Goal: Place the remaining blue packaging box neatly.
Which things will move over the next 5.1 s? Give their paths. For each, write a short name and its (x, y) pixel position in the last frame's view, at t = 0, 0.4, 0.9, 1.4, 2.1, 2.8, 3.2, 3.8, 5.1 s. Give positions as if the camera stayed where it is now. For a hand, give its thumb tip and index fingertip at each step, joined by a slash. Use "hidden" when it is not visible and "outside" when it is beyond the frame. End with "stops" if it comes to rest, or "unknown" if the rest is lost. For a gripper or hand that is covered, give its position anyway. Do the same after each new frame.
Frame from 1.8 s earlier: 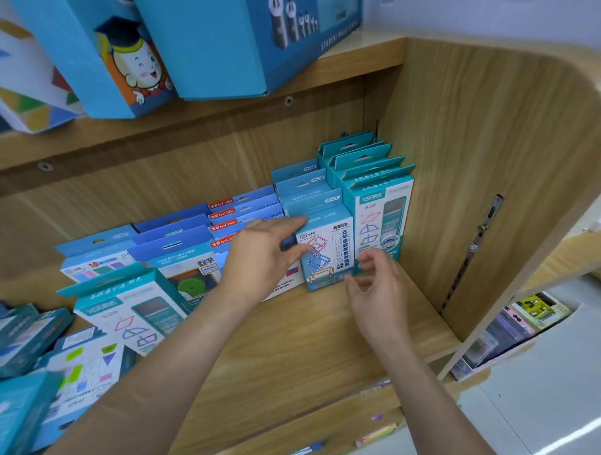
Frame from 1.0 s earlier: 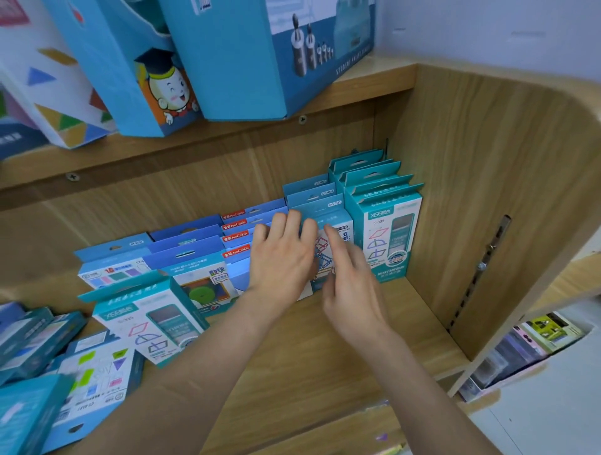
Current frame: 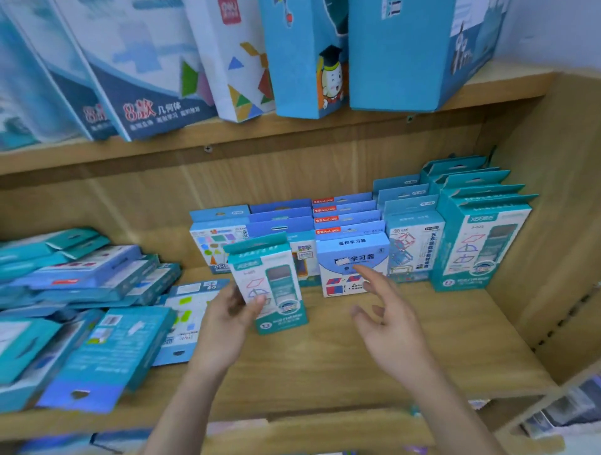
teal and white geometry box with window: (269, 286) (310, 316) (321, 318) (437, 264) (483, 259) (484, 252) (486, 260) stops
light blue box with colorful shapes: (186, 321) (186, 321) (186, 321) (186, 321) (186, 321) (186, 321) (186, 321) (186, 321) (199, 289)
left hand: (261, 298)/(262, 281) (283, 300)/(291, 303) (293, 328)/(292, 303) (431, 293)/(414, 268) (470, 274)/(456, 255) (467, 268)/(451, 253) (459, 266)/(442, 260) (334, 271)/(316, 237) (79, 396)/(117, 350)
right hand: (351, 306)/(349, 265) (329, 322)/(331, 286) (327, 333)/(326, 302) (484, 303)/(501, 271) (482, 296)/(513, 242) (478, 282)/(496, 234) (494, 291)/(486, 260) (371, 278)/(364, 239) (204, 276)/(205, 279)

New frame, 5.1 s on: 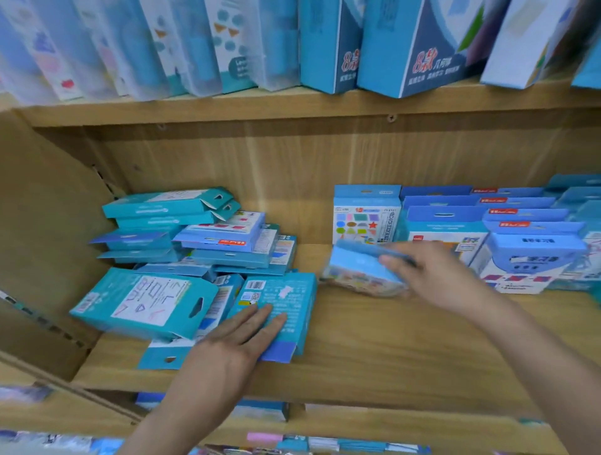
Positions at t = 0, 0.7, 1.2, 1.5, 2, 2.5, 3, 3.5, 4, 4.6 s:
light blue box with colorful shapes: (364, 269) (390, 296) (353, 239) (358, 234) (368, 230) stops
teal and purple box with green circle: (279, 310) (279, 310) (279, 310) (279, 310) (279, 310) (279, 310) (279, 323) (304, 295) (331, 316) (429, 290)
left hand: (248, 362)/(282, 320) (336, 320)/(329, 246) (335, 244)/(333, 221) (342, 233)/(337, 213) (349, 227)/(353, 187) (303, 247)/(318, 227) (256, 398)/(277, 327) (279, 289)/(273, 275) (303, 293)/(300, 284) (412, 309)/(411, 275)
right hand: (383, 257)/(374, 259) (400, 262)/(400, 278) (452, 249)/(431, 243) (425, 261)/(436, 222) (417, 268)/(422, 223) (363, 296)/(369, 261) (298, 312)/(311, 278) (347, 271)/(332, 306) (359, 295)/(346, 294) (488, 314)/(491, 280)

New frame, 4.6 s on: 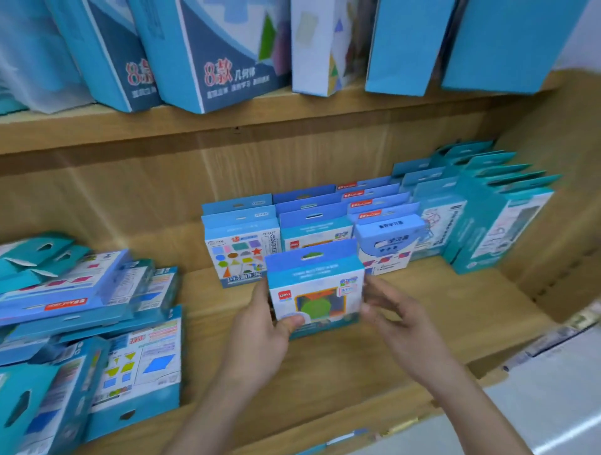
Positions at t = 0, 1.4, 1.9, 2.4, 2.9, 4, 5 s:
teal and purple box with green circle: (316, 291) (321, 256) stops
teal and white geometry box with window: (26, 255) (26, 255) (26, 255) (26, 255) outside (128, 316) (513, 279)
left hand: (299, 318)/(289, 285) (318, 273)/(283, 260) (142, 311)/(152, 297) outside outside (50, 290)/(74, 290) (498, 290)/(484, 265)
right hand: (358, 305)/(355, 273) (399, 267)/(387, 230) (289, 280)/(270, 251) (40, 308)/(18, 252) (27, 308)/(34, 257) (94, 364)/(144, 301) (516, 313)/(565, 270)

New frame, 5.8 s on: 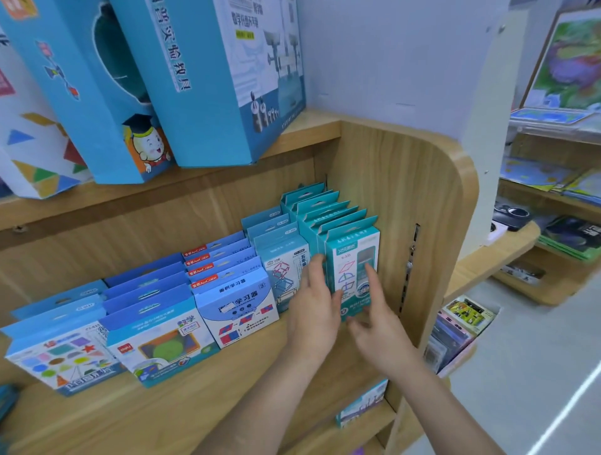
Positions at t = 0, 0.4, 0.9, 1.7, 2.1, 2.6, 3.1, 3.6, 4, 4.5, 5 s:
teal and white geometry box with window: (354, 270) (353, 269) (350, 267) (365, 263) stops
left hand: (340, 290)/(323, 254) (342, 284)/(323, 262) (343, 286)/(324, 272) (130, 346)/(149, 337) outside outside outside outside outside outside outside
right hand: (346, 316)/(364, 260) (350, 276)/(357, 228) (348, 258)/(349, 215) (177, 336)/(177, 328) outside outside outside outside outside outside outside

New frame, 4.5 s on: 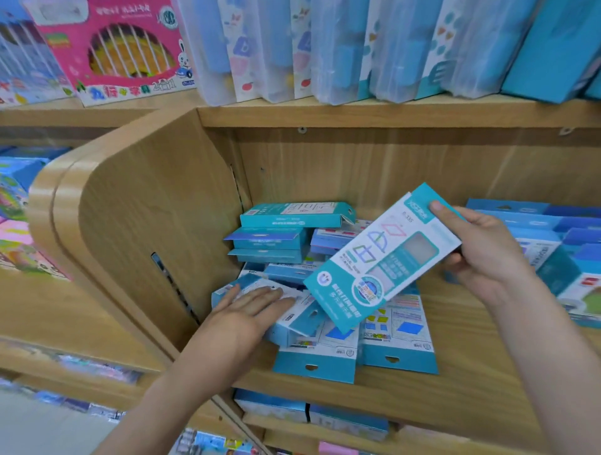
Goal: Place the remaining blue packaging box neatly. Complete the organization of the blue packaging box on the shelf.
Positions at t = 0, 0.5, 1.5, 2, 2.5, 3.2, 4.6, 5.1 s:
teal and white geometry box with window: (385, 258) (430, 264) (533, 305) (579, 320) outside outside outside outside
light blue box with prism drawings: (277, 305) (276, 248) (448, 256) (502, 284) (560, 291) outside outside outside
left hand: (249, 357)/(289, 304) (257, 245)/(261, 235) (434, 259)/(427, 228) (489, 284)/(480, 254) (566, 301)/(515, 256) outside outside outside
right hand: (428, 204)/(423, 213) (479, 210)/(481, 231) (546, 256)/(548, 258) outside outside outside outside outside

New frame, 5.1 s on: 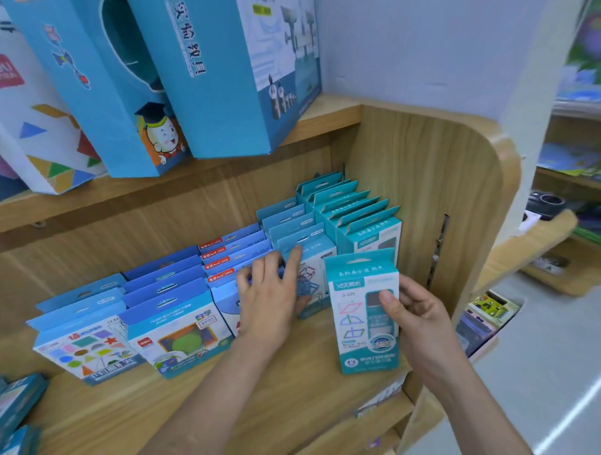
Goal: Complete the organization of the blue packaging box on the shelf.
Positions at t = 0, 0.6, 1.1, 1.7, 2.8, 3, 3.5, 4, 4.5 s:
teal and white geometry box with window: (366, 312) (375, 307) (390, 276) (387, 267) (388, 269) (388, 269) hidden hidden hidden
left hand: (307, 299)/(291, 249) (364, 319)/(361, 307) (379, 296)/(363, 283) (372, 288)/(356, 286) (318, 310)/(323, 304) (203, 337)/(212, 328) outside outside outside
right hand: (383, 295)/(371, 271) (389, 287)/(383, 267) (384, 311)/(405, 259) (386, 306)/(396, 257) (341, 297)/(334, 274) (249, 333)/(237, 329) outside outside outside

